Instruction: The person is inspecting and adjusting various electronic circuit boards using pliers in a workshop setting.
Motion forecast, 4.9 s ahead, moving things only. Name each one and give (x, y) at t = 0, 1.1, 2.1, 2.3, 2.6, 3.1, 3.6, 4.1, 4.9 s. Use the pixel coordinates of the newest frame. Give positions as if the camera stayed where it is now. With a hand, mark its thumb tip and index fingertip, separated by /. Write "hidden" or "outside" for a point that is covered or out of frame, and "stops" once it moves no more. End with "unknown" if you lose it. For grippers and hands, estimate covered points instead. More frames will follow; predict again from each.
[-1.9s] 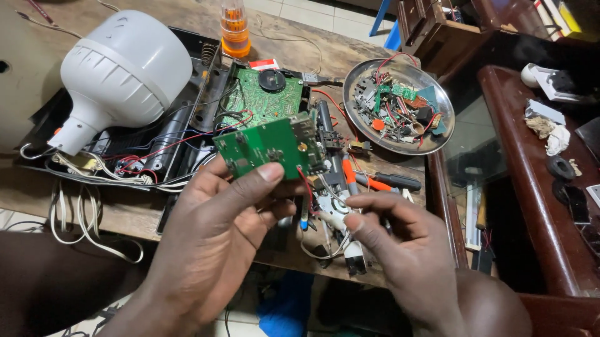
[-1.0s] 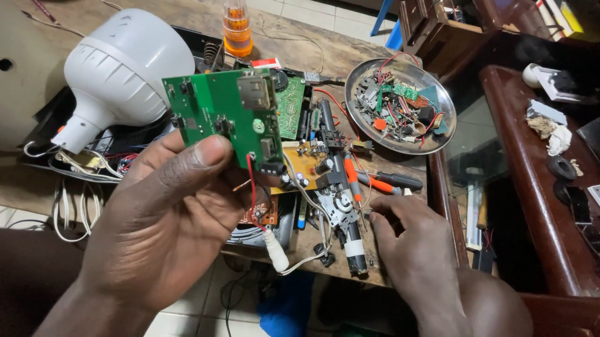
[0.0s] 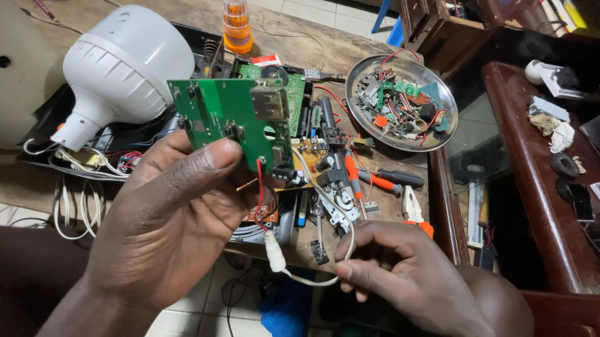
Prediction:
green circuit board with USB port and white cable: (232, 124) (269, 164) (283, 189) (290, 194) (280, 191) (272, 167) (275, 176) (317, 273) (271, 193)
left hand: (230, 150)/(255, 127) (283, 180)/(271, 154) (310, 202)/(301, 187) (316, 206)/(313, 195) (303, 199)/(305, 191) (263, 150)/(277, 160) (266, 153)/(271, 160) (341, 265)/(337, 269) (275, 168)/(277, 164)
right hand: (335, 265)/(338, 265) (475, 230)/(435, 225) (475, 229)/(419, 201) (457, 223)/(410, 179) (406, 270)/(376, 204) (329, 254)/(297, 216) (313, 244)/(295, 204) (358, 228)/(369, 221) (317, 251)/(306, 230)

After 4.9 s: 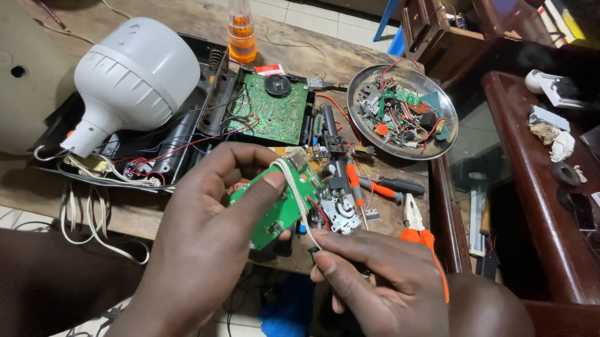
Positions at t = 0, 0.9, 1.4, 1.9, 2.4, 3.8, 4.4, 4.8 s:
green circuit board with USB port and white cable: (277, 199) (329, 231) (330, 232) (350, 232) (354, 232) (334, 201) (343, 210) (336, 213)
left hand: (280, 175)/(282, 171) (320, 210)/(342, 189) (348, 265)/(356, 193) (344, 252)/(385, 201) (346, 241)/(375, 201) (316, 197)/(364, 195) (335, 218)/(368, 196) (347, 233)/(369, 194)
right hand: (321, 256)/(310, 235) (374, 239)/(368, 224) (378, 231)/(381, 215) (383, 225)/(385, 207) (383, 225)/(388, 207) (361, 224)/(364, 212) (354, 226)/(360, 211) (350, 220)/(357, 210)

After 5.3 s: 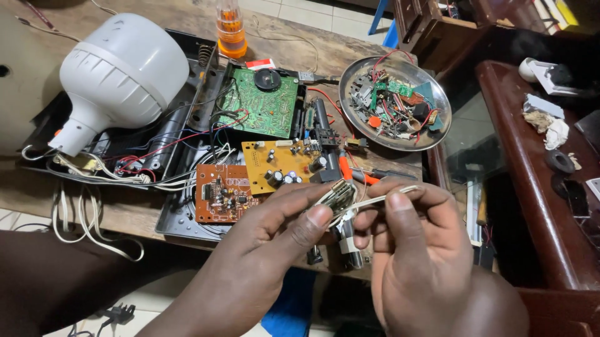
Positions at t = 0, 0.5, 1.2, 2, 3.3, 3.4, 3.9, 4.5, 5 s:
green circuit board with USB port and white cable: (334, 201) (331, 207) (332, 232) (332, 219) (304, 197) (303, 197) (304, 206) (312, 223) (316, 229)
left hand: (328, 214)/(356, 187) (327, 220)/(349, 196) (327, 269)/(325, 265) (322, 234)/(325, 226) (316, 222)/(324, 212) (314, 220)/(324, 212) (324, 226)/(325, 212) (316, 211)/(322, 176) (323, 223)/(323, 211)
right hand: (398, 199)/(398, 199) (375, 203)/(375, 190) (361, 230)/(347, 214) (355, 239)/(335, 237) (314, 245)/(333, 230) (316, 238)/(331, 230) (355, 222)/(357, 219) (363, 220)/(369, 215) (361, 216)/(367, 210)

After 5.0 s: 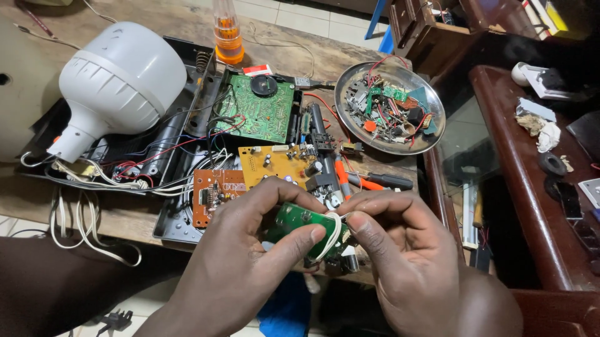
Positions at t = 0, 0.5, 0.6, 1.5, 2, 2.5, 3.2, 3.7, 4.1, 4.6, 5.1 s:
green circuit board with USB port and white cable: (311, 232) (304, 226) (301, 224) (297, 218) (297, 213) stops
left hand: (319, 227)/(319, 215) (308, 219)/(304, 213) (304, 213)/(297, 204) (297, 206)/(290, 187) (291, 198)/(291, 187) (290, 196)/(295, 187) (290, 195)/(294, 185) (288, 194)/(293, 185) (301, 200)/(291, 187) (310, 214)/(305, 175) (316, 221)/(316, 181)
right hand: (355, 220)/(361, 213) (358, 213)/(367, 193) (357, 215)/(365, 184) (350, 218)/(349, 197) (346, 224)/(349, 198) (336, 231)/(345, 213) (329, 235)/(341, 203) (322, 241)/(336, 223) (329, 238)/(340, 215) (324, 230)/(331, 213) (331, 226)/(334, 207)

